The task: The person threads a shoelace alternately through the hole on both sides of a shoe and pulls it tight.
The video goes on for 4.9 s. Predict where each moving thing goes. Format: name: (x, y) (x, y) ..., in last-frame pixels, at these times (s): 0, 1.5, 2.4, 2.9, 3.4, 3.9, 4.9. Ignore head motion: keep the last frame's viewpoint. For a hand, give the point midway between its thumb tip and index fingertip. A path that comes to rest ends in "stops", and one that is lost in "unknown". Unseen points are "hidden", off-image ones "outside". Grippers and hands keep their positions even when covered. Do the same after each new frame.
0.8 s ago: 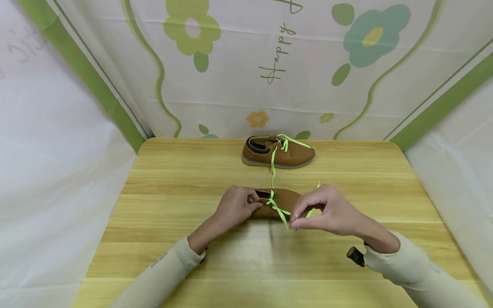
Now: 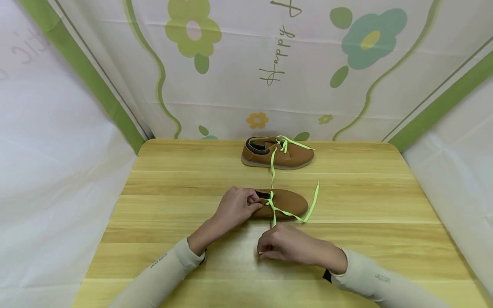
left hand: (261, 207) (257, 203) (255, 192) (259, 193) stops
right hand: (261, 261) (269, 248) (319, 190) (320, 190) (319, 191) (319, 186) (280, 183)

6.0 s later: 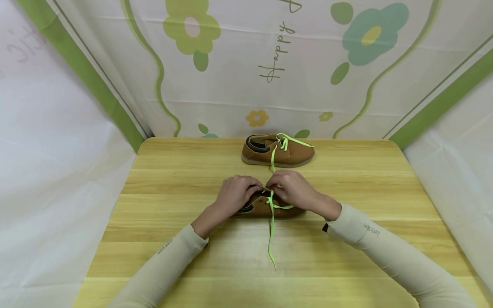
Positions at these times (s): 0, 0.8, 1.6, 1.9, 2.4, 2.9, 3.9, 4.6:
neon green shoelace: (273, 206) (273, 206) (272, 203) (273, 200) (274, 192) (274, 191) (275, 191) (274, 197)
right hand: (269, 189) (264, 193) (269, 184) (287, 173) (308, 159) (331, 145) (340, 148) (320, 160)

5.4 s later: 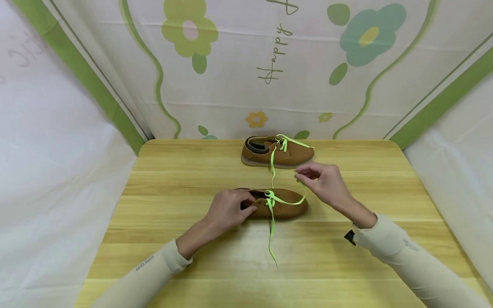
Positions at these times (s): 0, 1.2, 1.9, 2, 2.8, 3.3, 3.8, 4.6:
neon green shoelace: (273, 201) (272, 207) (272, 218) (272, 218) (275, 226) (275, 227) (276, 223) (273, 200)
right hand: (296, 177) (268, 194) (263, 200) (263, 201) (263, 205) (259, 208) (264, 208) (300, 186)

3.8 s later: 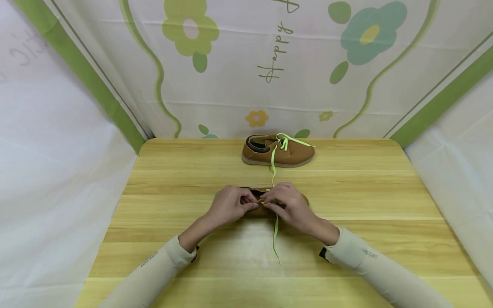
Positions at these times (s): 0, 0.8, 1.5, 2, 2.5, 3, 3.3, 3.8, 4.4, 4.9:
neon green shoelace: (277, 222) (274, 199) (274, 198) (275, 207) (273, 210) (269, 206) stops
left hand: (257, 207) (258, 207) (257, 207) (257, 207) (257, 207) (255, 202) (254, 196) (253, 191) (257, 191) (258, 191)
right hand: (265, 206) (301, 185) (325, 173) (312, 185) (286, 211) (268, 232) (264, 240) (260, 249) (273, 253) (270, 254)

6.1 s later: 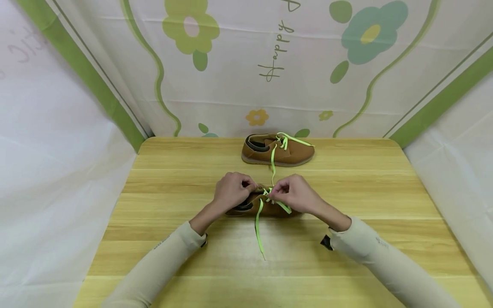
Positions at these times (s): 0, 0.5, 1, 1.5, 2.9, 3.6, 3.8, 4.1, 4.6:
right hand: (271, 200) (268, 198) (266, 195) (265, 190) (289, 162) (311, 165) (310, 171) (309, 183) (308, 192)

